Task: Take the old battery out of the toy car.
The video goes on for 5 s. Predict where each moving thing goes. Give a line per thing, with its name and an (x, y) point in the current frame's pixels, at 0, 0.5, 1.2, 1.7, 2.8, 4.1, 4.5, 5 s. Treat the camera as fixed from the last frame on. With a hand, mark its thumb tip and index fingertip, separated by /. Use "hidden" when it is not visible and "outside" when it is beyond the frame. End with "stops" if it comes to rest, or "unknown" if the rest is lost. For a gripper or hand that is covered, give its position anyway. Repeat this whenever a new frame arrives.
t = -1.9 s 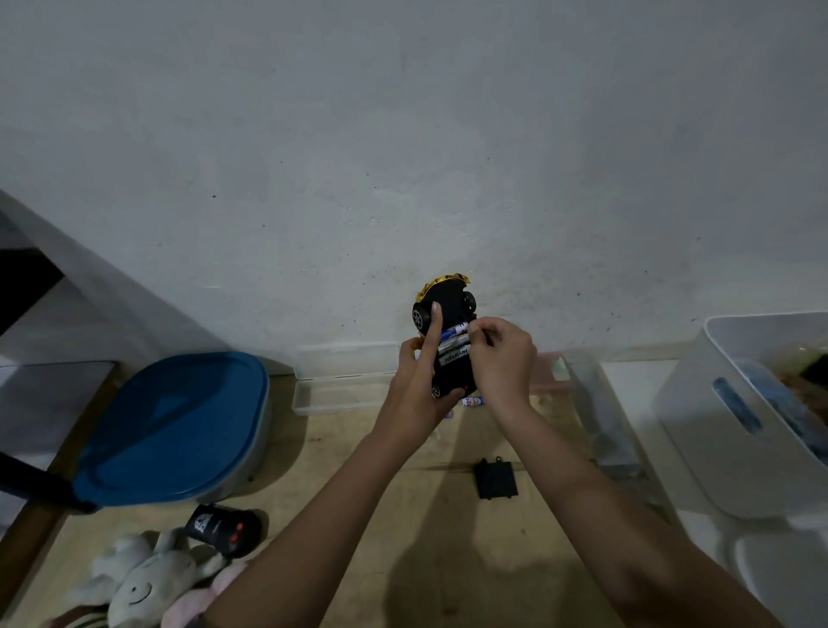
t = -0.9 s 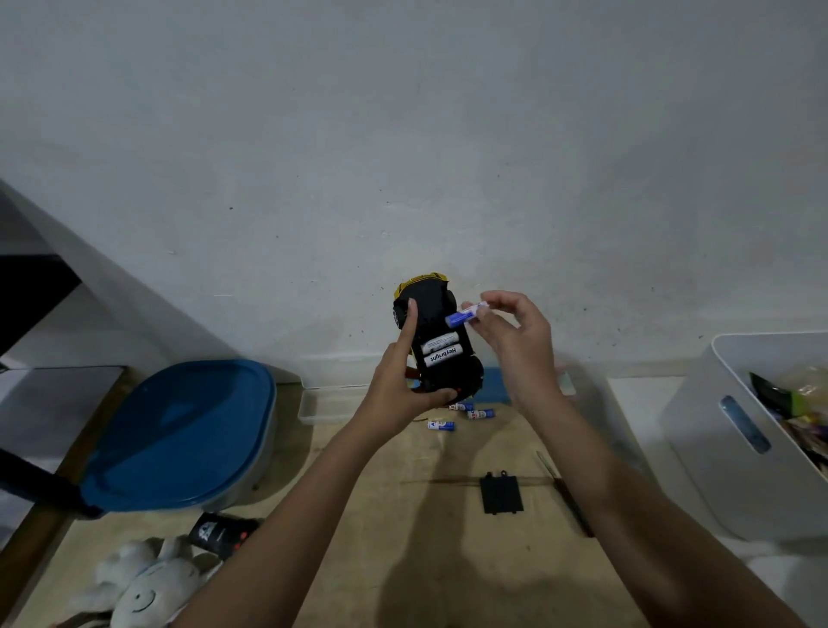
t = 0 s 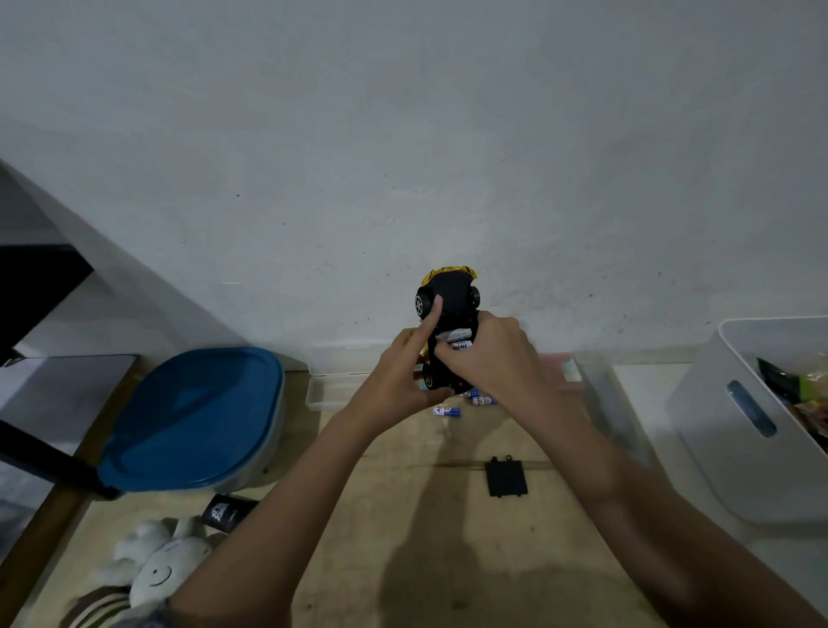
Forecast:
white old battery: (454, 334) (452, 336) (454, 334) (451, 335) (443, 341) (522, 307) hidden hidden
white old battery: (461, 346) (457, 348) (456, 346) (452, 347) (439, 356) (446, 339) stops
left hand: (459, 386)/(438, 293) (453, 389)/(436, 296) (457, 387)/(439, 295) (454, 389)/(436, 295) (450, 399)/(430, 294) (447, 381)/(425, 274) (448, 377)/(427, 275) (463, 342)/(423, 258)
right hand: (439, 337)/(464, 331) (438, 337)/(466, 330) (442, 334)/(471, 328) (443, 333)/(469, 332) (440, 339)/(436, 330) (496, 285)/(481, 304) (481, 287)/(488, 332) (466, 293)/(457, 321)

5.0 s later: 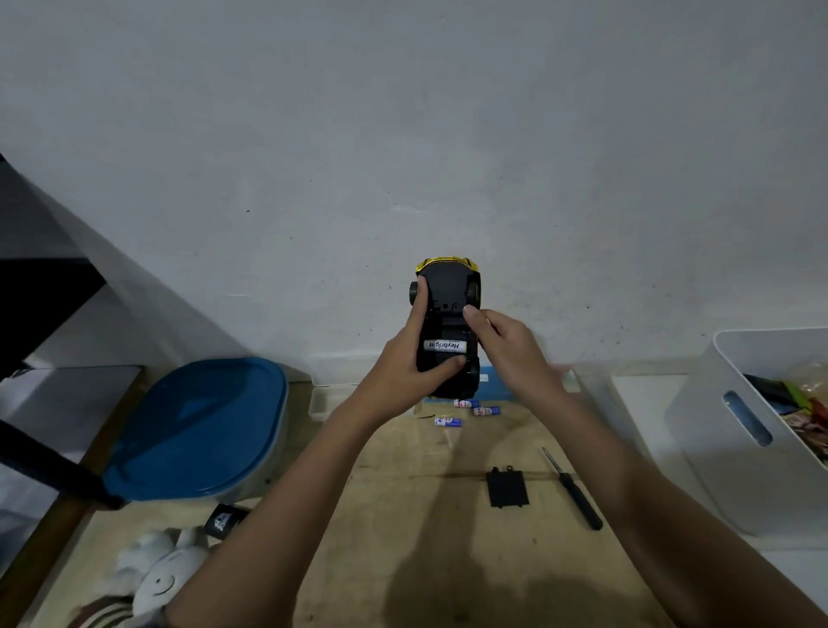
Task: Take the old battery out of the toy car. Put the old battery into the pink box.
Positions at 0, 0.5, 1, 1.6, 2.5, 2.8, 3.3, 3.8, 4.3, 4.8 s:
yellow and black toy car: (448, 326) (455, 328) (445, 342) (449, 347) (434, 352) (432, 346) (430, 344) (428, 386) (413, 463) (430, 480)
blue and white old battery: hidden hidden hidden hidden hidden hidden hidden (513, 400) (529, 482) (522, 491)
white old battery: hidden hidden (491, 350) (490, 345) (493, 352) (478, 360) (475, 353) (515, 374) (524, 465) (517, 472)
white old battery: (445, 346) (453, 347) (451, 371) (455, 373) (436, 362) (436, 358) (435, 354) (502, 365) (518, 452) (508, 461)
left hand: (462, 352)/(424, 271) (471, 345)/(433, 283) (467, 368)/(430, 326) (475, 370)/(443, 336) (457, 394)/(396, 297) (453, 390)/(394, 291) (455, 390)/(393, 294) (452, 427)/(396, 338) (419, 514)/(405, 431) (452, 519)/(427, 449)
right hand: (465, 304)/(456, 331) (473, 304)/(470, 331) (462, 337)/(464, 356) (470, 333)/(486, 361) (462, 344)/(458, 321) (444, 361)/(438, 344) (442, 348)/(440, 344) (501, 353)/(497, 353) (511, 433)/(505, 435) (505, 439)/(498, 442)

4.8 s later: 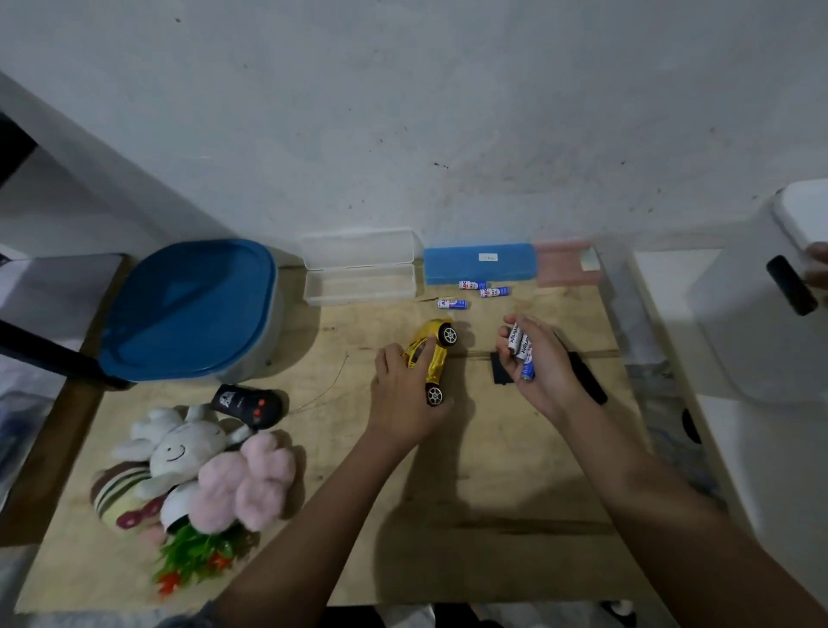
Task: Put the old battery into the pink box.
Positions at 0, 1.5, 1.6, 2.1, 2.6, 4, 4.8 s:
yellow and black toy car: (432, 359) (448, 352) stops
white old battery: (524, 348) (593, 292) (590, 296) (588, 291) (589, 290) (599, 272) (627, 271)
white old battery: (515, 338) hidden hidden hidden hidden hidden (602, 269)
pink plastic box: (567, 264) (567, 264) (567, 264) (565, 255) (567, 252) (570, 247) (579, 247)
left hand: (454, 394)/(428, 329) (532, 278)/(522, 247) (538, 281)/(530, 248) (553, 280)/(553, 245) (558, 270)/(554, 239) (566, 271)/(561, 233) (563, 229)/(569, 229)
right hand: (513, 316)/(505, 319) (571, 278)/(569, 291) (568, 283)/(568, 282) (572, 282)/(575, 271) (569, 277)/(578, 261) (576, 257)/(582, 249) (615, 254)/(597, 264)

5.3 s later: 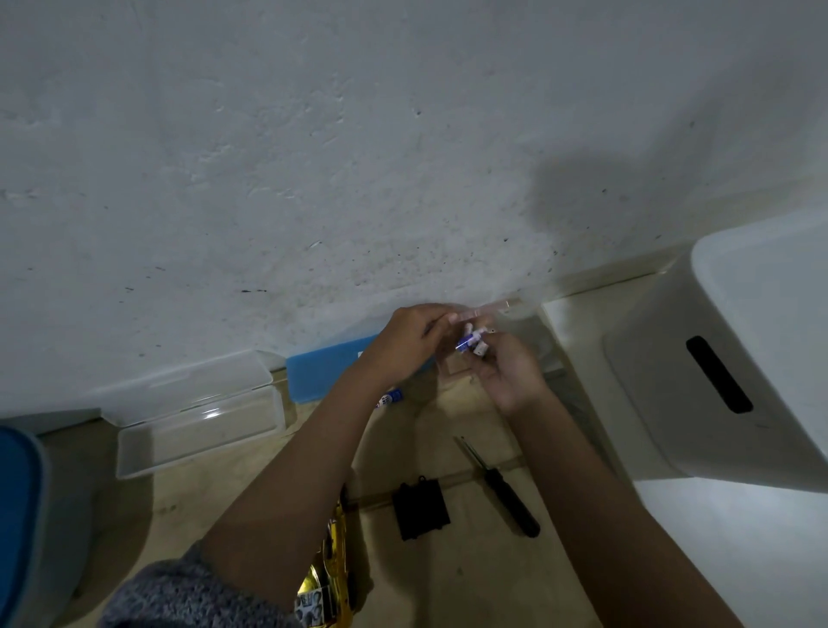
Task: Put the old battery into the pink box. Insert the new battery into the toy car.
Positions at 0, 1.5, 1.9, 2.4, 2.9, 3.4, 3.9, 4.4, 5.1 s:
yellow and black toy car: (327, 570) (327, 570) (327, 570) (295, 542) (269, 583) (214, 601) (231, 542) (228, 487) (157, 514)
blue and white new battery: (328, 431) (328, 431) (328, 431) (334, 434) (344, 428) (345, 435) (317, 381) (311, 365) (246, 372)
left hand: (452, 315)/(464, 306) (462, 373)/(471, 336) (406, 414)/(414, 375) (356, 554)/(296, 502) (303, 549)/(250, 485) (252, 549)/(208, 494) (249, 462)/(192, 383) (346, 477)/(183, 316) (304, 504)/(127, 335)
right hand: (476, 336)/(471, 329) (495, 346)/(497, 332) (486, 354)/(489, 326) (343, 440)/(326, 428) (346, 446)/(338, 420) (342, 461)/(337, 431) (297, 405)/(300, 362) (300, 368)/(318, 379) (273, 375)/(264, 352)

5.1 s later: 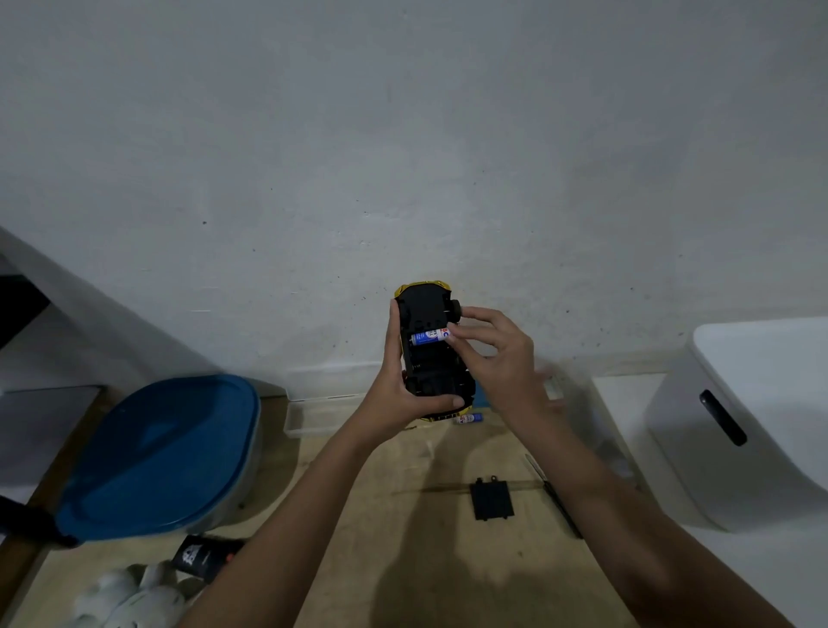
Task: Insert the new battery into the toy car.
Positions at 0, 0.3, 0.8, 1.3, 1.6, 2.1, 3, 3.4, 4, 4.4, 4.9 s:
yellow and black toy car: (432, 348) (425, 353) (415, 364) (401, 381) (400, 381) (411, 369) (412, 365) (405, 360) (392, 375) (392, 391) (388, 383)
blue and white new battery: (431, 337) (422, 339) (410, 350) (399, 364) (398, 363) (407, 355) (403, 354) (396, 349) (391, 361) (390, 373) (387, 368)
blue and white new battery: (468, 418) (468, 418) (466, 417) (463, 415) (462, 415) (442, 338) (405, 370) (397, 363) (390, 370) stops
blue and white new battery: (448, 411) (448, 411) (448, 411) (448, 411) (448, 411) (448, 411) (448, 411) (448, 411) (448, 411) (440, 412) (436, 391)
left hand: (457, 402)/(402, 299) (449, 405)/(399, 303) (437, 404)/(388, 317) (422, 411)/(373, 335) (419, 412)/(374, 333) (435, 409)/(384, 319) (432, 426)/(387, 316) (421, 416)/(378, 315) (409, 417)/(370, 326) (409, 422)/(369, 341) (407, 417)/(366, 339)
right hand: (451, 334)/(450, 321) (444, 345)/(434, 331) (433, 354)/(421, 335) (467, 418)/(461, 420) (472, 422)/(455, 402) (446, 334)/(439, 324) (403, 373)/(404, 373) (404, 361)/(400, 358) (451, 371)/(443, 369) (456, 422)/(439, 410) (439, 391)/(435, 383)

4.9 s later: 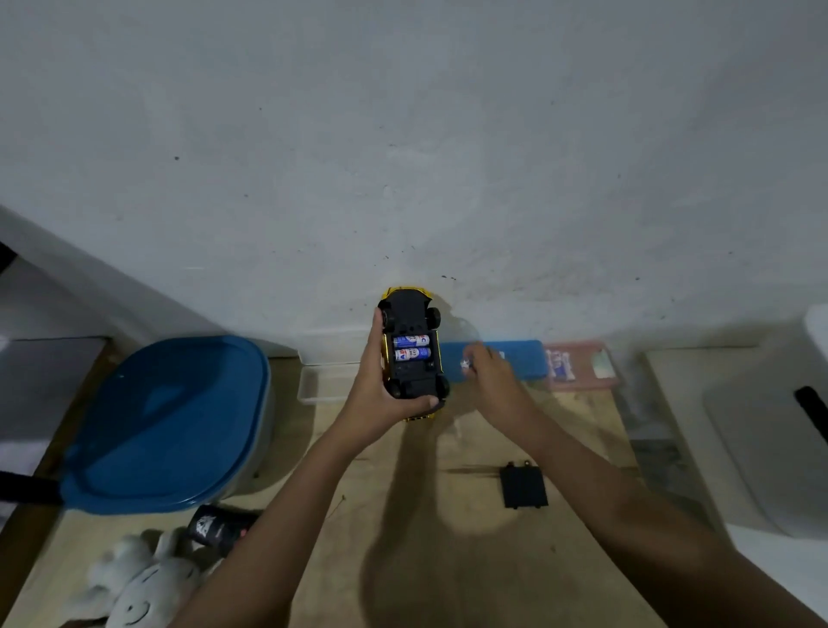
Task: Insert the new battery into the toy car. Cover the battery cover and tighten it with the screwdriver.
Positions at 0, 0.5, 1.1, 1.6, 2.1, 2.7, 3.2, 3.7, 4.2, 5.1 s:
yellow and black toy car: (411, 351) (410, 336) (411, 336) (412, 332) (435, 334) (435, 369) (451, 399) (445, 400) (438, 375) (444, 365)
blue and white new battery: (411, 341) (406, 322) (407, 320) (407, 314) (431, 317) (433, 354) (450, 387) (444, 388) (435, 360) hidden
blue and white new battery: (413, 354) (411, 336) (411, 338) (412, 334) (431, 336) (437, 369) (453, 401) (445, 402) (438, 375) hidden
blue and white new battery: (467, 365) (434, 340) (418, 353) (417, 348) (436, 352) (439, 383) (456, 413) (448, 415) (441, 390) hidden
black battery cover: (523, 486) (523, 486) (523, 486) (523, 486) (523, 486) (523, 486) (521, 488) (524, 486) (505, 349) (448, 358)
left hand: (435, 402)/(388, 309) (443, 392)/(378, 289) (448, 415)/(362, 268) (452, 415)/(352, 258) (461, 409)/(380, 265) (463, 435)/(397, 317) (475, 460)/(421, 350) (470, 460)/(410, 350) (465, 440)/(400, 319) (472, 434)/(401, 288)
right hand: (470, 366)/(466, 356) (446, 329)/(460, 332) (448, 349)/(446, 318) (444, 350)/(447, 272) (455, 336)/(465, 274) (509, 369)/(508, 354) (526, 513)/(535, 471) (537, 488)/(546, 478) (523, 351)/(541, 338) (469, 346)/(481, 338)

